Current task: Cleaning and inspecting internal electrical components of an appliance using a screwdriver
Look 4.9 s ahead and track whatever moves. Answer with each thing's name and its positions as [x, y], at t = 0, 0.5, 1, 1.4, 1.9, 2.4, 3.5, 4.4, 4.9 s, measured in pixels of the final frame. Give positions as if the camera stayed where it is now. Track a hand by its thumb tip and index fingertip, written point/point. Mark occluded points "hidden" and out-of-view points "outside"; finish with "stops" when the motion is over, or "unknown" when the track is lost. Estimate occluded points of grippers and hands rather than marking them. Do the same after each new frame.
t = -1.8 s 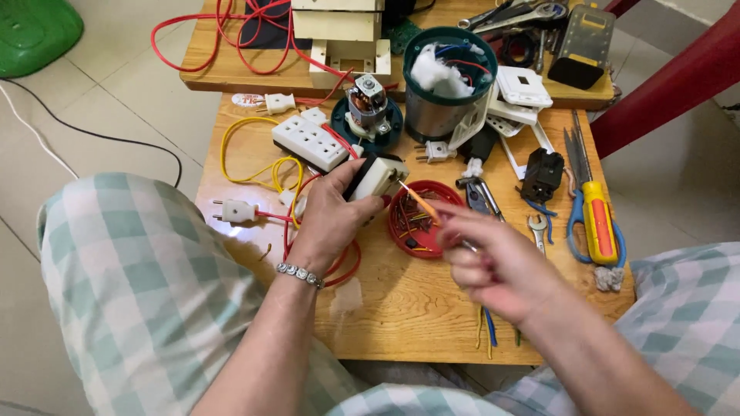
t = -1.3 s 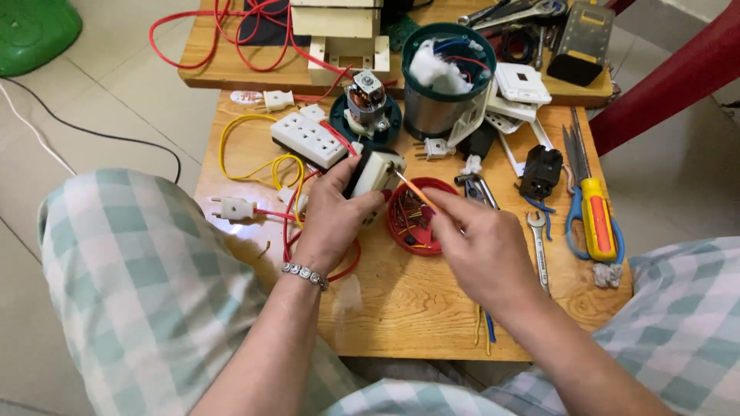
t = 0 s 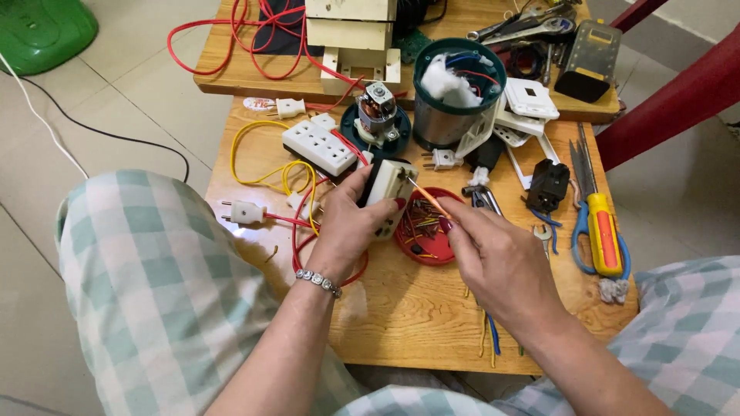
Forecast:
small orange screwdriver: [431, 200] [432, 200] [440, 211] [438, 210] [453, 217] [450, 216] [439, 205] [438, 200] [445, 205]
left hand: [395, 206]/[385, 169] [396, 209]/[389, 172] [400, 213]/[394, 175] [400, 213]/[397, 177] [403, 210]/[399, 171] [405, 215]/[403, 176] [407, 216]/[404, 177] [404, 203]/[394, 165] [373, 175]/[368, 168]
right hand: [454, 225]/[439, 201] [455, 216]/[442, 204] [469, 232]/[459, 225] [455, 233]/[437, 206] [458, 237]/[447, 213] [471, 218]/[461, 218] [460, 226]/[449, 208] [456, 203]/[435, 201] [421, 210]/[429, 216]

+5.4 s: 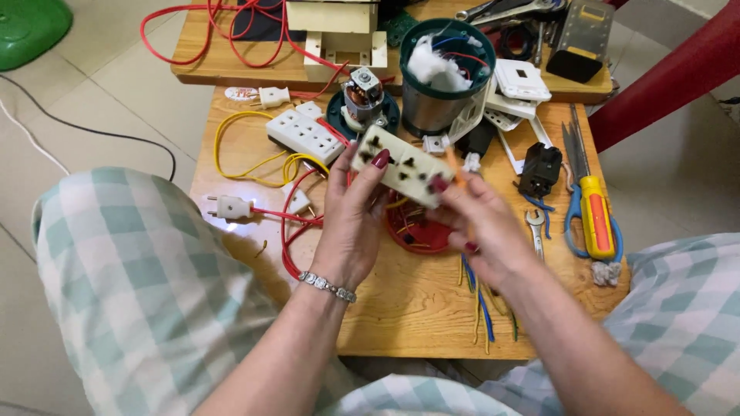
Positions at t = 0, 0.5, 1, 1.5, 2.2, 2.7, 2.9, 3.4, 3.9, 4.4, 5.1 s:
cream socket block with black base: [401, 166] [440, 200] [396, 191] [375, 173] [383, 174] stops
small orange screwdriver: [454, 168] [481, 145] [452, 159] [427, 200] [421, 198] [421, 199] [418, 199] [436, 215] [434, 214] [421, 205] [419, 203]
left hand: [385, 154]/[360, 138] [428, 203]/[425, 182] [403, 197]/[389, 180] [388, 185]/[369, 162] [389, 196]/[374, 166] [389, 195]/[374, 165] [390, 195]/[375, 166] [398, 200]/[384, 169] [394, 200]/[380, 167] stops
right hand: [437, 181]/[439, 173] [464, 160]/[465, 152] [458, 191]/[453, 166] [441, 226]/[432, 198] [452, 226]/[435, 209] [449, 220]/[438, 226] [445, 222]/[433, 220] [450, 220]/[445, 221] [447, 215]/[440, 221] [443, 234]/[427, 209] [444, 222]/[421, 212]

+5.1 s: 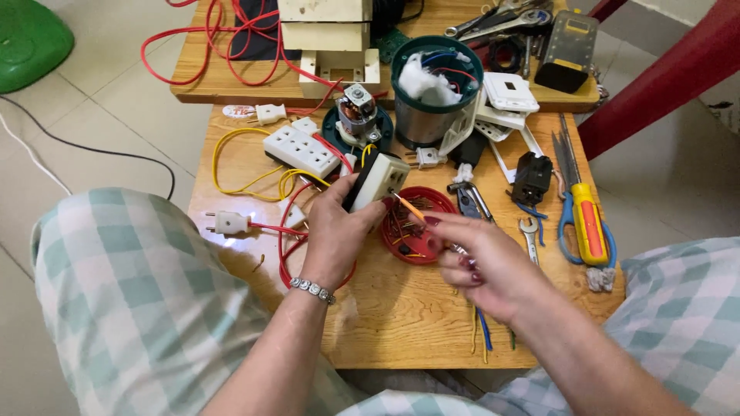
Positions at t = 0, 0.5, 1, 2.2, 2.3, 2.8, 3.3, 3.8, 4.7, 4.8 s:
small orange screwdriver: [413, 210] [407, 208] [416, 219] [431, 225] [417, 211] [418, 212] [415, 206] [413, 212] [422, 213] [416, 204]
right hand: [437, 228]/[415, 219] [432, 229]/[413, 213] [424, 244]/[411, 214] [437, 223]/[436, 230] [428, 237]/[425, 217] [443, 239]/[423, 215] [438, 226]/[425, 212] [436, 236]/[423, 218] [441, 219]/[428, 220] [426, 221]/[422, 206]

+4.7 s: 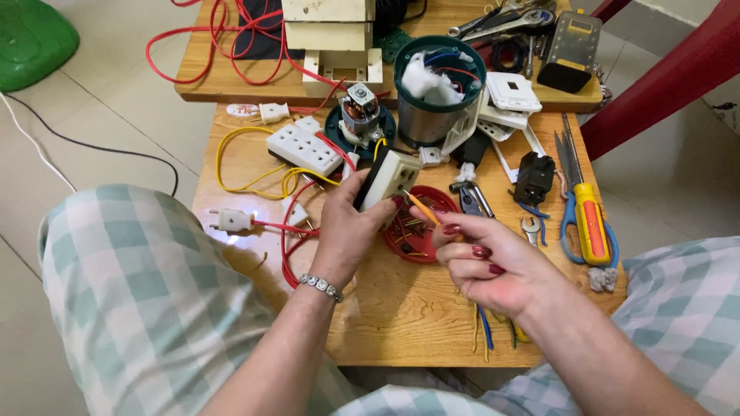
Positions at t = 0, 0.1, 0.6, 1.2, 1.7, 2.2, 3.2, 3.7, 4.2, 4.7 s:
cream socket block with black base: [388, 181] [386, 176] [388, 177] [386, 181] [392, 183] [261, 143] [261, 169] stops
small orange screwdriver: [424, 209] [419, 200] [422, 207] [415, 205] [428, 215] [467, 188] [509, 182] [505, 183] [595, 169] [570, 169]
red power cord: [286, 246] [286, 246] [286, 246] [286, 246] [286, 246] [286, 246] [286, 246] [337, 244] [342, 243] [285, 247]
left hand: [398, 206]/[388, 174] [396, 200]/[386, 168] [397, 203]/[389, 170] [390, 209]/[383, 174] [394, 208]/[388, 173] [279, 148]/[243, 129] [332, 179]/[316, 173] [339, 199]/[338, 185] [321, 188]/[324, 153] [349, 181]/[342, 156]
right hand: [444, 215]/[430, 216] [429, 217]/[425, 203] [444, 219]/[424, 208] [432, 230]/[420, 210] [450, 211]/[461, 224] [479, 186]/[469, 191] [494, 193]/[513, 204] [490, 196]/[507, 202] [573, 175]/[565, 172] [542, 172]/[570, 176]

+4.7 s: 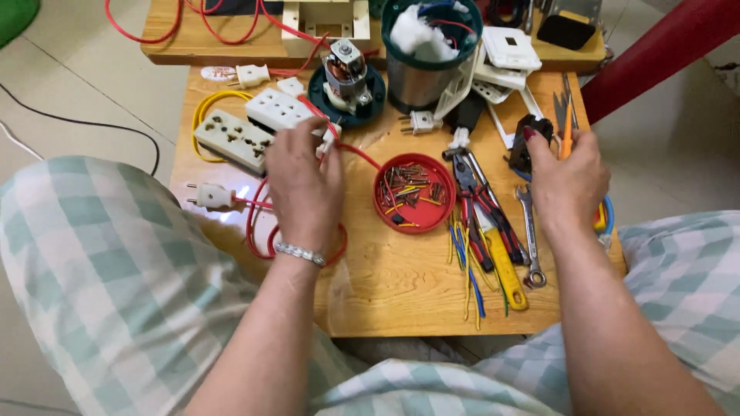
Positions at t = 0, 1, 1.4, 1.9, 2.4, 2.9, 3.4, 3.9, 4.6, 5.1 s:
small orange screwdriver: [567, 133] [572, 130] [506, 132] [428, 151] [410, 167] [412, 171] [410, 175] stops
black electrical switch block: [531, 144] [535, 130] [466, 126] [388, 141] [356, 133] [363, 129] [373, 138] stops
red dish of wire scraps: [414, 193] [396, 200] [414, 199] [410, 203] stops
left hand: [333, 150]/[324, 123] [357, 180]/[357, 155] [382, 173]/[377, 158] [395, 157]/[389, 150] [366, 139]/[360, 133] [375, 143]/[361, 124] [377, 148]/[365, 133] [381, 150]/[365, 130] [378, 147]/[363, 135] [383, 150]/[366, 137]
right hand: [537, 137]/[566, 141] [546, 137]/[547, 155] [477, 150]/[486, 149] [405, 181]/[419, 148] [440, 193]/[421, 173] [439, 194]/[423, 178] [437, 197]/[422, 185] stops

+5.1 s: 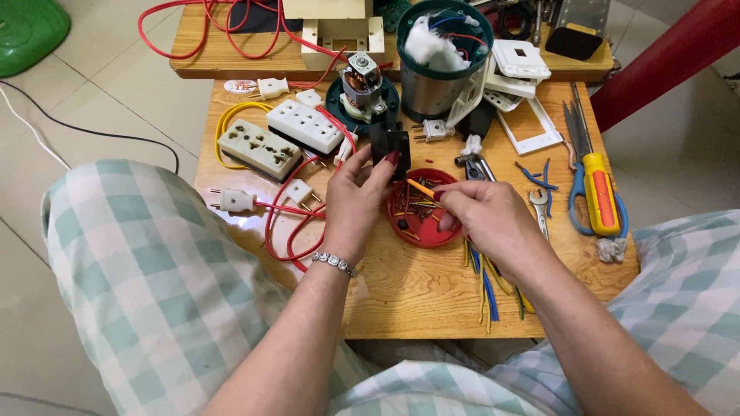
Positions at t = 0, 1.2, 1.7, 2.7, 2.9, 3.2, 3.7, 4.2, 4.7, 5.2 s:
left hand: [397, 159]/[380, 147] [407, 172]/[386, 147] [403, 169]/[381, 143] [384, 154]/[368, 140] [388, 159]/[372, 142] [398, 163]/[377, 141] stops

